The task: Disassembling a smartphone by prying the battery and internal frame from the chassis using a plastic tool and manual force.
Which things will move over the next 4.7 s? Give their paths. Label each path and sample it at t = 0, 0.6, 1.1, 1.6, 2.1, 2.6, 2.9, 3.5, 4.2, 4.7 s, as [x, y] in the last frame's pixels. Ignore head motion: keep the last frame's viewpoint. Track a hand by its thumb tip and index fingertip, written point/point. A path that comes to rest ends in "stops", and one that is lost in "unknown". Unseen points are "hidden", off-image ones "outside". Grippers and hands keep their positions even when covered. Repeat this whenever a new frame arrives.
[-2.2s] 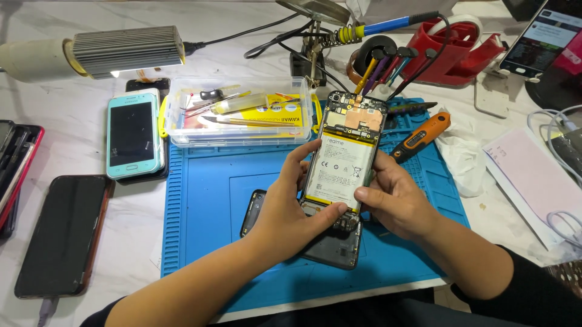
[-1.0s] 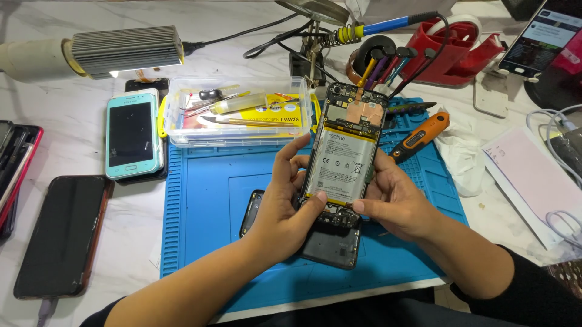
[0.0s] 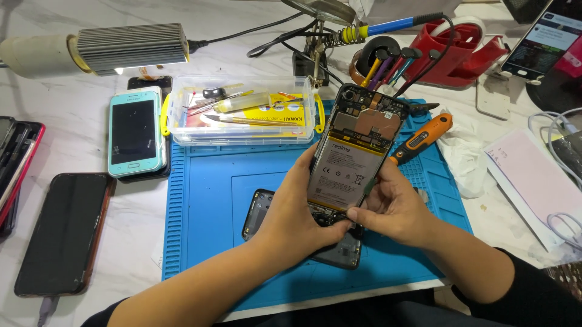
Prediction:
opened Realme smartphone with exposed battery: [351, 160] [357, 158] [407, 261] [353, 154] [346, 167] [347, 171] [357, 179] [366, 190] [366, 191] [371, 196]
left hand: [349, 221]/[320, 143] [336, 189]/[330, 173] [333, 223]/[351, 216] [329, 186]/[325, 174] [338, 196]/[330, 177] [333, 191]/[333, 180] [340, 199]/[332, 193] [345, 211]/[333, 204] [347, 212]/[336, 204] [348, 215]/[338, 208]
right hand: [352, 210]/[352, 158] [358, 209]/[357, 152] [370, 248]/[384, 212] [347, 201]/[369, 136] [359, 206]/[361, 148] [366, 201]/[359, 154] [389, 176]/[381, 144] [392, 179]/[394, 160] [392, 181]/[400, 162] [394, 186]/[401, 163]

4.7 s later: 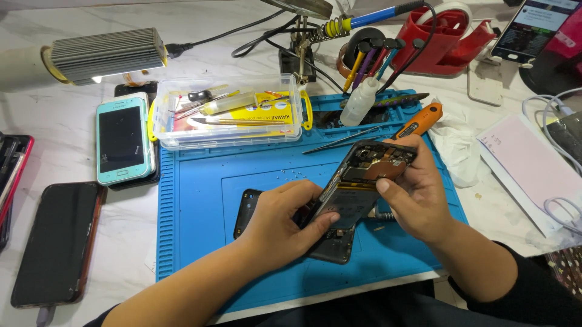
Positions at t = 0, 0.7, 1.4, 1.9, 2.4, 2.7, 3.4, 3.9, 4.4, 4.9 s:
opened Realme smartphone with exposed battery: [357, 193] [322, 159] [313, 159] [312, 158] [315, 154] [314, 155] [326, 170] [314, 159] stops
left hand: [335, 214]/[326, 206] [316, 183]/[309, 177] [314, 177]/[306, 169] [311, 176]/[305, 166] [324, 207]/[299, 151] [325, 209]/[301, 152] [329, 218]/[306, 166] [329, 212]/[306, 158] [324, 211]/[308, 158] [303, 187]/[309, 160]
right hand: [381, 181]/[387, 158] [345, 193]/[333, 161] [339, 210]/[326, 165] [336, 209]/[324, 162] [333, 209]/[324, 160] [334, 210]/[324, 160] [335, 216]/[337, 181] [344, 214]/[332, 165] [352, 204]/[334, 164] [342, 205]/[331, 162]

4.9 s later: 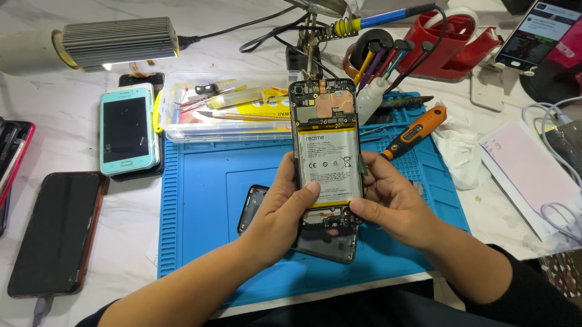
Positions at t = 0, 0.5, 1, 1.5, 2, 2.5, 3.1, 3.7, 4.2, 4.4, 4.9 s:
opened Realme smartphone with exposed battery: [327, 154] [327, 155] [333, 159] [347, 166] [346, 165] [346, 165] [346, 166] [348, 167] [296, 126] [292, 123] [310, 136]
left hand: [316, 183]/[320, 157] [315, 181]/[321, 153] [313, 175]/[326, 152] [321, 189]/[339, 169] [317, 182]/[339, 166] [319, 182]/[340, 166] [320, 183]/[339, 167] [324, 190]/[340, 169] [293, 161]/[293, 133] [288, 160]/[287, 134] [311, 176]/[307, 137]
right hand: [353, 203]/[342, 160] [361, 197]/[342, 158] [375, 179]/[350, 158] [402, 199]/[360, 158] [397, 195]/[358, 159] [398, 195]/[357, 158] [400, 197]/[358, 157] [402, 200]/[359, 155] [430, 134]/[412, 153] [431, 130]/[425, 134] [393, 173]/[368, 160]

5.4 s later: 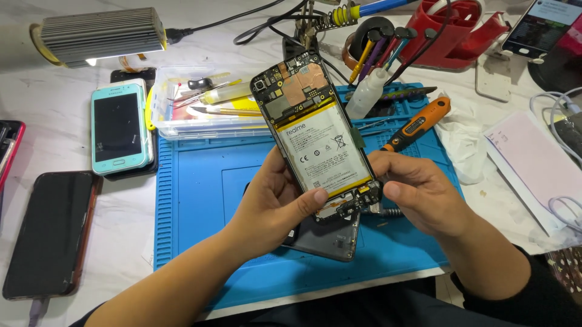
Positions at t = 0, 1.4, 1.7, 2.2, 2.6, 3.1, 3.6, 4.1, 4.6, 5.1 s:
opened Realme smartphone with exposed battery: [318, 138] [312, 140] [312, 138] [336, 169] [325, 189] [309, 183] [307, 182] [307, 182] [291, 170] [291, 173]
left hand: [322, 195]/[316, 137] [325, 199]/[316, 142] [323, 194]/[316, 148] [336, 212]/[342, 169] [295, 188]/[338, 151] [302, 196]/[288, 143] [283, 176]/[306, 145] [282, 180]/[303, 140] [258, 167]/[286, 131] [262, 169]/[285, 130]
right hand: [385, 186]/[359, 186] [361, 187]/[348, 182] [358, 181]/[350, 169] [362, 175]/[371, 160] [337, 209]/[351, 171] [319, 253]/[338, 202] [328, 221]/[342, 218] [326, 226]/[338, 211] [335, 212]/[336, 205] [334, 216]/[335, 213]

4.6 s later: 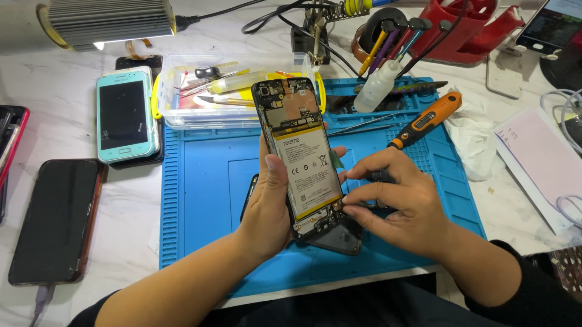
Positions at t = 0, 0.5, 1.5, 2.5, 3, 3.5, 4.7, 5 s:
opened Realme smartphone with exposed battery: [303, 162] [303, 165] [303, 162] [328, 182] [317, 166] [324, 172] [345, 135] [345, 136]
left hand: [271, 158]/[298, 122] [275, 160]/[297, 121] [278, 169]/[298, 125] [312, 219]/[324, 150] [303, 185]/[316, 130] [313, 194]/[324, 140] [321, 180]/[314, 128] [323, 170]/[318, 134]
right hand: [347, 206]/[348, 199] [345, 210]/[346, 207] [355, 203]/[352, 172] [347, 229]/[328, 202] [354, 219]/[330, 183] [352, 223]/[331, 185] [362, 196]/[359, 156] [356, 195]/[360, 166]

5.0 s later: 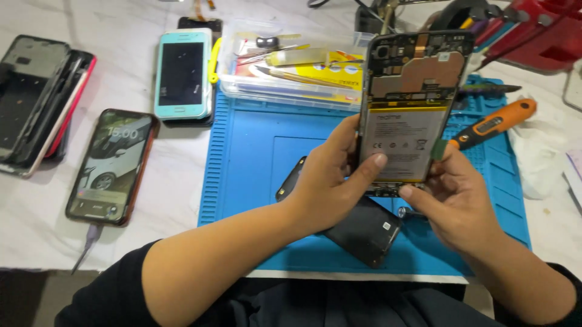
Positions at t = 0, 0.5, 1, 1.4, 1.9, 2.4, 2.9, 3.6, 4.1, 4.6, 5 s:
opened Realme smartphone with exposed battery: [407, 125] [350, 90] [351, 100] [397, 138] [338, 86] [336, 93] [373, 140] [378, 155] [372, 155] [380, 166] [380, 168]
dark phone back cover: [353, 223] [347, 221] [369, 199] [383, 225] stops
black plastic motherboard cover plate: [308, 196] [308, 196] [308, 196] [308, 196] [308, 196] [354, 198] [435, 180] [524, 71] outside outside [413, 129]
left hand: [381, 157]/[380, 118] [331, 108]/[341, 85] [318, 101]/[345, 91] [361, 134]/[385, 125] [321, 91]/[329, 71] [326, 98]/[327, 74] [367, 140]/[370, 115] [361, 137]/[374, 118] [349, 123]/[370, 106] [356, 132]/[378, 122] [348, 128]/[381, 126]
right hand: [403, 190]/[414, 160] [364, 212]/[368, 192] [399, 182]/[398, 167] [416, 170]/[412, 152] [376, 192]/[376, 171] [362, 221]/[354, 172] [406, 205]/[428, 151] [483, 106]/[513, 52] [532, 135]/outside outside [388, 157]/[425, 107]

